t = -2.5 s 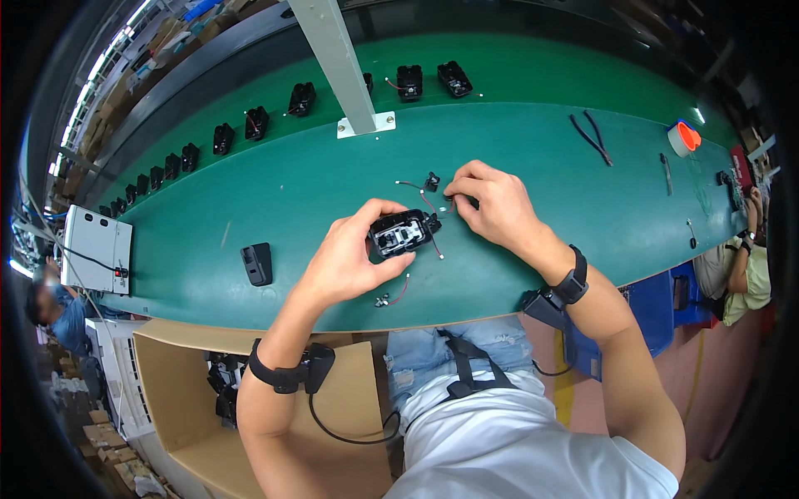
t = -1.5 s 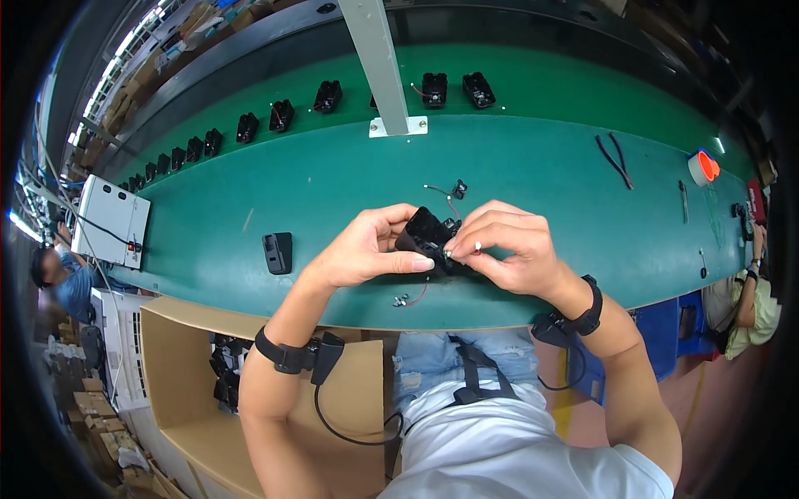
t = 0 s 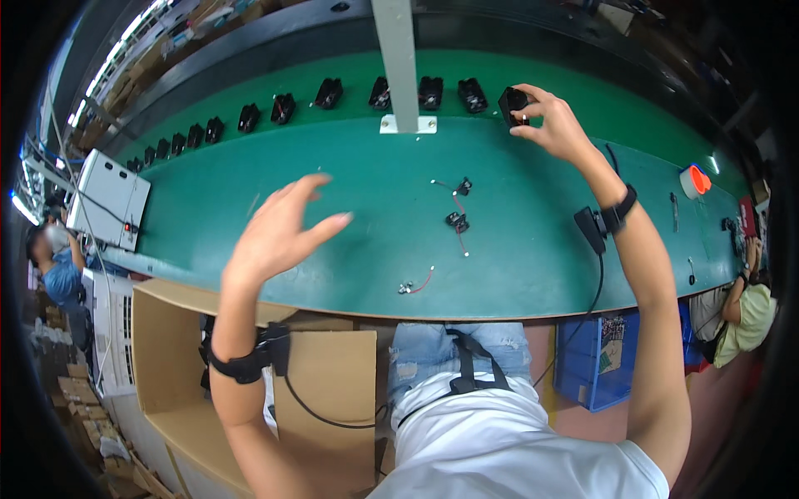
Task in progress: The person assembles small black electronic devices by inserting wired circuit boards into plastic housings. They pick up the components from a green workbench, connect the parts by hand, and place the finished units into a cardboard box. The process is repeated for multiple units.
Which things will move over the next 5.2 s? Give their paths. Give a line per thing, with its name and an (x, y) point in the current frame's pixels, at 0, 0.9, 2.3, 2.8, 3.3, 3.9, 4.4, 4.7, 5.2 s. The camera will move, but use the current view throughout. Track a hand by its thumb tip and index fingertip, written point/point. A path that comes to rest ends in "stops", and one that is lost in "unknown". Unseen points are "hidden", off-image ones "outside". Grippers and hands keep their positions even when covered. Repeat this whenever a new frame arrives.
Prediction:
black plastic housing: hidden hidden (455, 225) (470, 217) (462, 217) (460, 224) (463, 224) (471, 232) (531, 96)
small wired circuit board: (463, 187) (468, 178) (477, 231) (479, 209) (465, 210) hidden hidden hidden hidden
left hand: (346, 221)/(323, 180) (352, 240)/(347, 205) (448, 256)/(453, 197) (468, 232)/(459, 206) (471, 236)/(455, 192) (456, 198)/(455, 199) (464, 196)/(451, 200) (470, 200)/(462, 199) (422, 194)/(409, 163)
right hand: (516, 132)/(517, 118) (464, 190)/(461, 173) (479, 233)/(481, 227) (484, 212)/(493, 211) (476, 223)/(476, 213) (478, 252)/(462, 231) (480, 256)/(470, 235) (488, 264)/(481, 251) (534, 119)/(533, 106)

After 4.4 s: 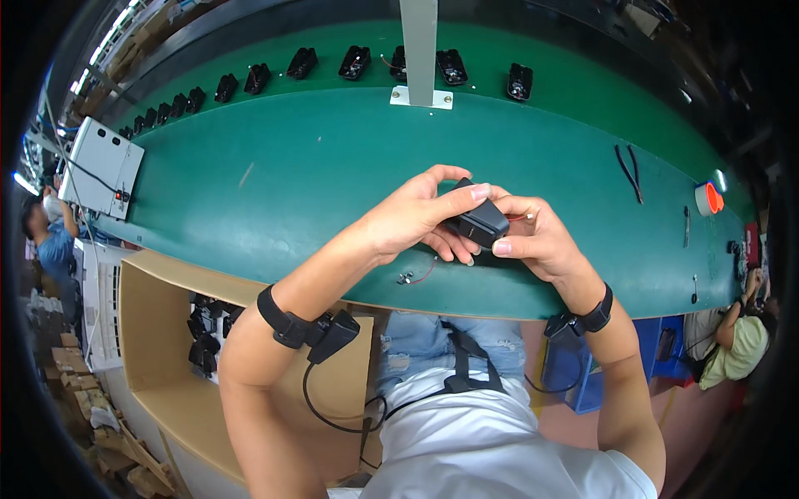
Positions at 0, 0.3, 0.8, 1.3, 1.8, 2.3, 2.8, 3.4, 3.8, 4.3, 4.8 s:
black plastic housing: (477, 215) (482, 225) (557, 82) (500, 83) stops
left hand: (482, 184)/(464, 184) (488, 189)/(476, 185) (432, 175)/(420, 140) (390, 159)/(381, 135) (212, 331)/(193, 332) (243, 301)/(206, 291) (269, 300)/(241, 277) (280, 314)/(279, 314) (285, 322)/(305, 329) (321, 347)/(323, 335) (315, 351)/(318, 331)
right hand: (492, 253)/(483, 227) (500, 262)/(494, 247) (557, 107)/(557, 94) (494, 191)/(483, 153) (486, 222)/(473, 199) (485, 219)/(479, 200) (489, 218)/(483, 200) (497, 211)/(490, 195) (500, 207)/(492, 193) stops

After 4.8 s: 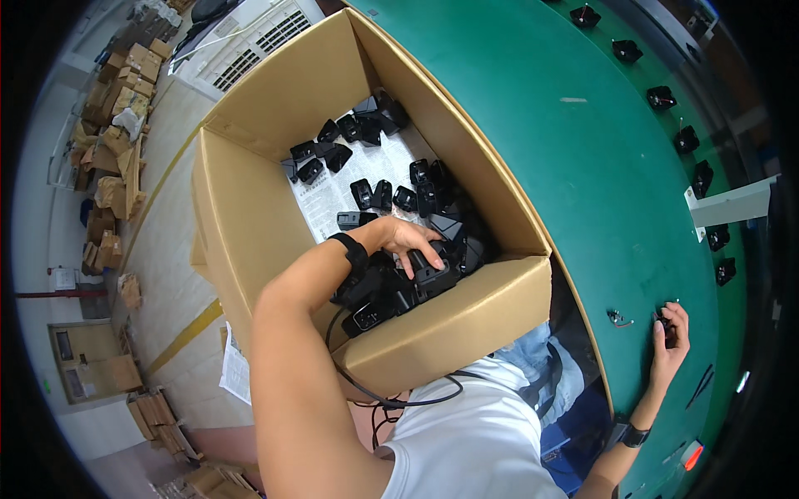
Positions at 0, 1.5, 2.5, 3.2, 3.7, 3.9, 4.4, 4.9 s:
black plastic housing: hidden hidden (646, 214) (690, 287) (698, 327) (695, 329) (699, 339) (710, 341)
small wired circuit board: hidden hidden (663, 313) (678, 298) (674, 315) (670, 311) (669, 310) (665, 319)
left hand: (439, 267)/(440, 246) (413, 225)/(442, 195) (623, 188)/(635, 176) (685, 256)/(675, 261) (652, 342)/(688, 292) (647, 342)/(686, 296) (652, 354)/(689, 304) (696, 317)/(678, 315)
right hand: (659, 326)/(664, 313) (655, 326)/(660, 313) (660, 325)/(668, 309) (685, 309)/(687, 302) (677, 327)/(686, 324) (675, 325)/(683, 324) (673, 320)/(678, 320) (656, 347)/(679, 325)

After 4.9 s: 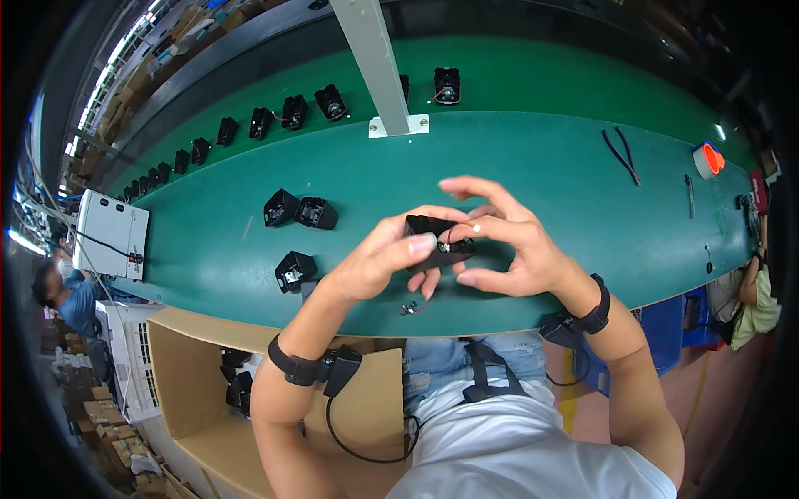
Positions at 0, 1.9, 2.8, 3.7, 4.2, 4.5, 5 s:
black plastic housing: (439, 242) (495, 87) (486, 94) stops
black plastic housing: (316, 213) hidden (425, 218) (453, 234) (471, 230) (472, 237) (475, 224)
small wired circuit board: (481, 226) (481, 226) (490, 208) (482, 235) (478, 239) (479, 248) hidden
left hand: (425, 231)/(461, 217) (354, 222)/(328, 183) (429, 234)/(417, 193) (448, 256)/(463, 196) (475, 262)/(469, 188) (472, 270)/(466, 204) (479, 254)/(468, 186)
right hand: (466, 276)/(450, 239) (491, 105)/(500, 96) (496, 213)/(493, 207) (492, 233)/(492, 224) (491, 241)/(492, 235) (492, 248)/(494, 242) (500, 254)/(484, 223)

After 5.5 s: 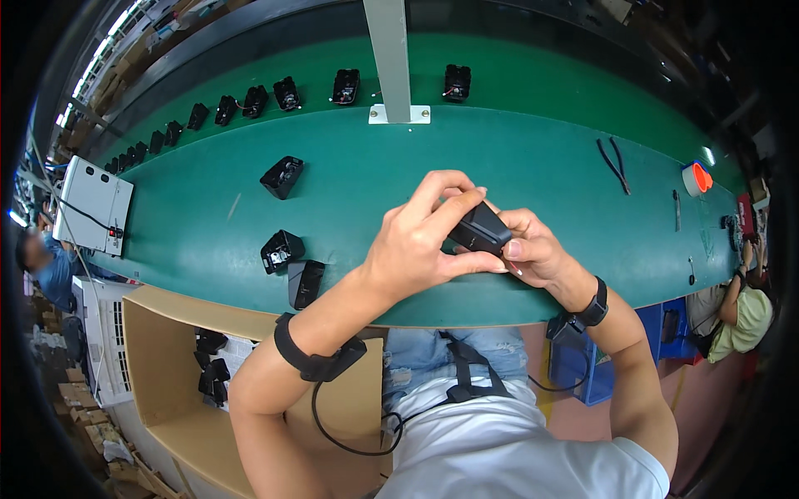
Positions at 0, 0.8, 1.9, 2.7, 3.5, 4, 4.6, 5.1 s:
black plastic housing: (479, 228) (443, 79) stops
black plastic housing: (282, 176) (282, 176) (282, 176) (282, 176) (282, 176) (282, 176) (324, 178) (366, 174)
red and black cardboard box: hidden (756, 223) (734, 190) (568, 114) (700, 180) (735, 220) stops
pile of wired circuit boards: hidden hidden (720, 197) (540, 145) (460, 184) stops
left hand: (496, 263)/(479, 193) (328, 199)/(307, 163) (331, 214)/(312, 179) (400, 227)/(394, 178) (366, 194)/(353, 159) (345, 199)/(337, 164) (330, 194)/(320, 165) (371, 197)/(360, 153)
right hand: (501, 249)/(485, 244) (535, 138)/(536, 120) (706, 220)/(706, 217) (576, 161)/(629, 131) (704, 206)/(687, 204) (725, 212)/(715, 215) (496, 121)/(496, 109) (415, 144)/(417, 128)

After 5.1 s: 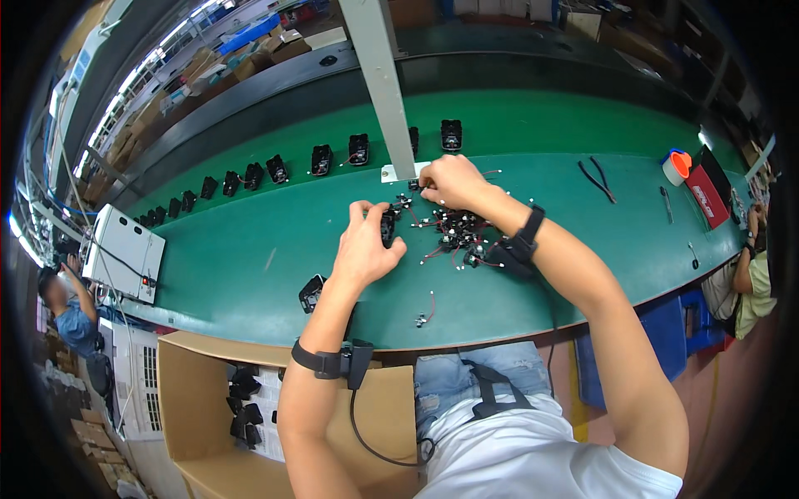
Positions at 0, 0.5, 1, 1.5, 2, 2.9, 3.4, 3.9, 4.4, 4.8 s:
black plastic housing: (387, 227) (430, 242) (438, 240) (429, 244) (437, 243) (477, 126) (460, 134) stops
black plastic housing: (337, 318) (337, 318) (337, 318) (337, 318) (337, 318) (337, 318) (339, 312) (377, 251) (392, 214) (431, 230)
small wired circuit board: (421, 185) (439, 199) (458, 212) (455, 249) (446, 252) hidden hidden hidden hidden hidden
small wired circuit board: hidden hidden hidden hidden hidden hidden hidden hidden (428, 206) (455, 221)
left hand: (397, 241)/(384, 206) (438, 256)/(437, 208) (441, 261)/(440, 215) (432, 266)/(439, 220) (429, 235)/(444, 208) (358, 297)/(332, 243) (338, 327)/(336, 295) (369, 264)/(369, 229) (409, 225)/(400, 200) (446, 260)/(431, 206)
right hand: (428, 195)/(427, 181) (450, 216)/(445, 205) (467, 216)/(467, 207) (462, 253)/(462, 243) (453, 255)/(453, 247) (478, 150)/(481, 136) (477, 151)/(477, 146) (418, 190)/(406, 182) (434, 199)/(440, 189) (462, 220)/(454, 212)

